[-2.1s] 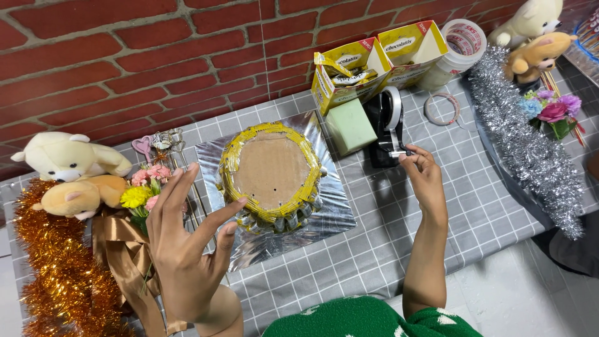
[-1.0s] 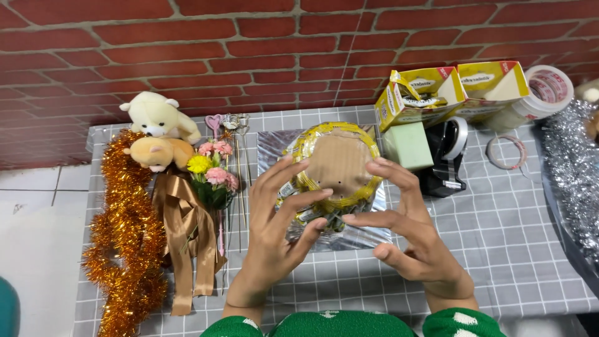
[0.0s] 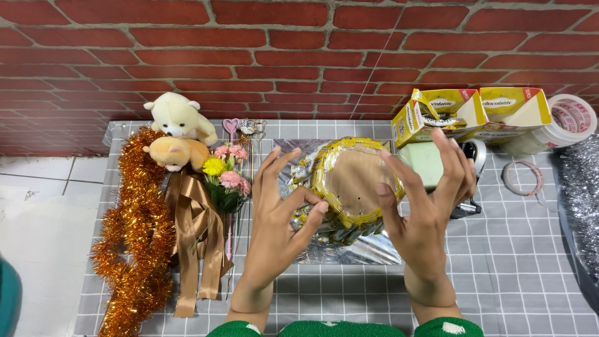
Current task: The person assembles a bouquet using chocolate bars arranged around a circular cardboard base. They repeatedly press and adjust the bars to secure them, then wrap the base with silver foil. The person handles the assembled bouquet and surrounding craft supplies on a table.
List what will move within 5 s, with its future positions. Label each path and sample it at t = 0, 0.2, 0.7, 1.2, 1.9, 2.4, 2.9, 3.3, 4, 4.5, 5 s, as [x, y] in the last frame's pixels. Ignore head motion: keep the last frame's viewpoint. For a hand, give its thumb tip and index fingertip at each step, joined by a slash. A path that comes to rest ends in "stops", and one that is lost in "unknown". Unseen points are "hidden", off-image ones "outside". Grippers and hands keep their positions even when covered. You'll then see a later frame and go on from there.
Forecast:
left hand: [324, 203]/[320, 208] [324, 199]/[320, 204] [326, 200]/[321, 201] [325, 206]/[318, 207] [303, 200]/[305, 199] [322, 202]/[317, 201] [322, 197]/[314, 191] [303, 187]/[309, 176] [305, 204]/[324, 178] [329, 197]/[324, 149] [334, 163]/[312, 113]
right hand: [383, 180]/[384, 155] [356, 202]/[346, 185] [341, 195]/[337, 187] [331, 198]/[332, 184] [337, 193]/[341, 195] [335, 191]/[338, 194] [333, 192]/[340, 185] [333, 208]/[320, 187] [341, 205]/[338, 167] [380, 183]/[375, 137] [382, 173]/[361, 116]

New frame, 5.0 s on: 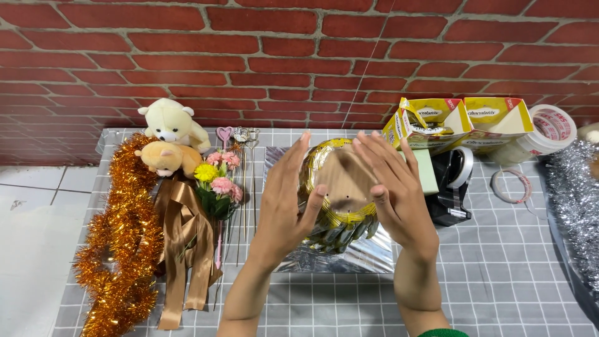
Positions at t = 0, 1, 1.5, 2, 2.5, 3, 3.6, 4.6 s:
left hand: [326, 186]/[306, 139] [313, 184]/[311, 146] [338, 188]/[347, 154] [324, 179]/[331, 141] [329, 188]/[336, 151] [321, 185]/[318, 146] [251, 168]/[247, 156] [231, 176]/[230, 180]
right hand: [372, 196]/[352, 141] [373, 189]/[352, 142] [364, 179]/[342, 150] [366, 164]/[336, 147] [347, 188]/[335, 155] [344, 198]/[337, 169] [279, 320]/[268, 298] [281, 284]/[274, 247]

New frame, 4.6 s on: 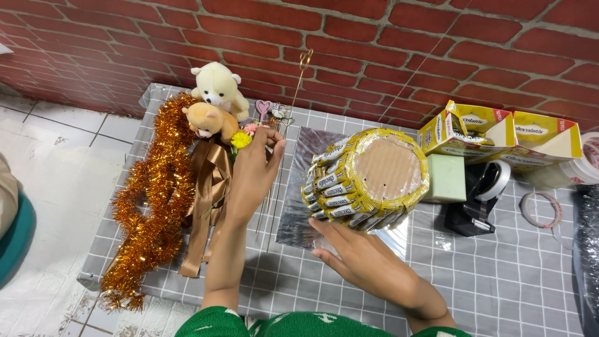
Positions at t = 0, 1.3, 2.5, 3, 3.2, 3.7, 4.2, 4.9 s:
chocolate bar tower on silver foil board: [365, 183] [365, 183] [365, 183] [365, 183] [365, 183] [365, 183] [378, 186] [379, 179]
gold wire card holder stick: [287, 122] [576, 172] [289, 156] hidden hidden hidden hidden hidden
left hand: [284, 141]/[279, 145] [414, 180]/[423, 154] [284, 176]/[290, 171] [283, 186]/[273, 175] [301, 221]/[293, 202] [313, 216]/[302, 194] [296, 226]/[290, 205] [268, 209]/[266, 198]
right hand: [316, 255]/[312, 219] [507, 186]/[492, 183] [358, 262]/[344, 233] [390, 244]/[387, 236] [408, 239]/[408, 229] [424, 240]/[429, 226] [431, 242]/[427, 233] [417, 264]/[425, 253]

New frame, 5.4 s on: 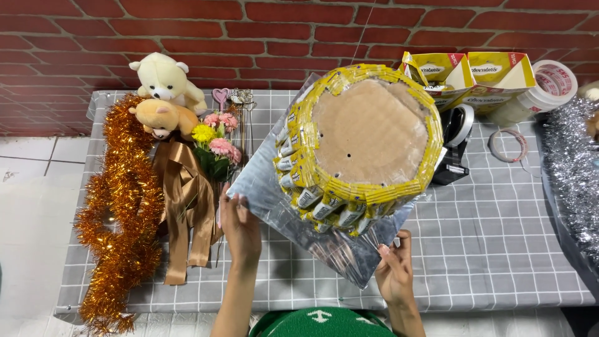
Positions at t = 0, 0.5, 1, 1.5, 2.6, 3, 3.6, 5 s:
chocolate bar tower on silver foil board: [348, 159] [367, 140] [342, 158] [363, 148] [336, 155] [328, 163] [337, 218] [337, 218]
left hand: [238, 199]/[226, 184] [306, 216]/[292, 198] [259, 194]/[255, 181] [224, 148]/[262, 150] [267, 212]/[252, 200] [265, 215]/[253, 198] [246, 228]/[251, 208] [299, 272]/[325, 251]
right hand: [383, 251]/[397, 235] [372, 248]/[391, 235] [445, 222]/[411, 214] [390, 236]/[387, 215] [384, 242]/[377, 253] [392, 238]/[390, 233] [406, 246]/[394, 254] [416, 299]/[373, 260]

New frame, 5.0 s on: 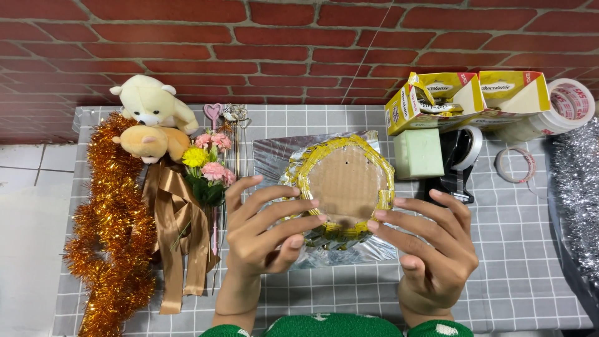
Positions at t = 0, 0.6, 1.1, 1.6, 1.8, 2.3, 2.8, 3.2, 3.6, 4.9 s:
left hand: [297, 238]/[323, 219] [257, 223]/[290, 205] [264, 208]/[283, 217] [264, 211]/[291, 197] [276, 208]/[297, 199] [283, 206]/[299, 181] [293, 189]/[301, 178] [295, 188]/[302, 178] [293, 188]/[301, 177] [288, 221]/[296, 225]
right hand: [415, 263]/[372, 228] [371, 262]/[337, 222] [422, 242]/[376, 225] [452, 238]/[400, 230] [445, 236]/[396, 228] [529, 227]/[500, 195] [471, 184]/[467, 186] [474, 185]/[467, 189] [465, 195]/[459, 203] [338, 212]/[343, 174]

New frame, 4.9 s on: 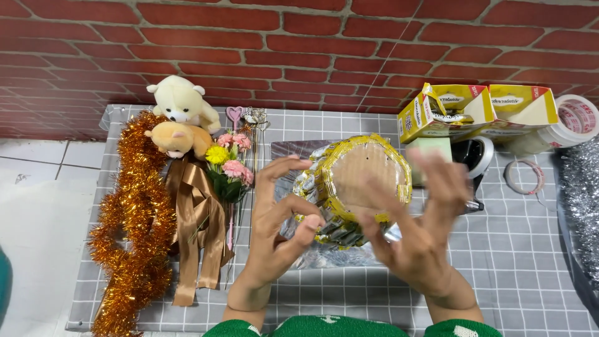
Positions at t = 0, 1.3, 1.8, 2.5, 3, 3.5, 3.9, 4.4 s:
left hand: [315, 217]/[320, 222] [325, 202]/[324, 206] [329, 198]/[329, 202] [317, 188]/[314, 196] [265, 235]/[275, 220] [324, 233]/[339, 199] [319, 235]/[332, 200] [388, 219]/[361, 142]
right hand: [359, 213]/[365, 177] [356, 211]/[340, 201] [356, 210]/[342, 204] [346, 206]/[342, 207] [349, 204]/[342, 201] [358, 202]/[349, 197] [345, 223]/[333, 193] [390, 206]/[395, 138]

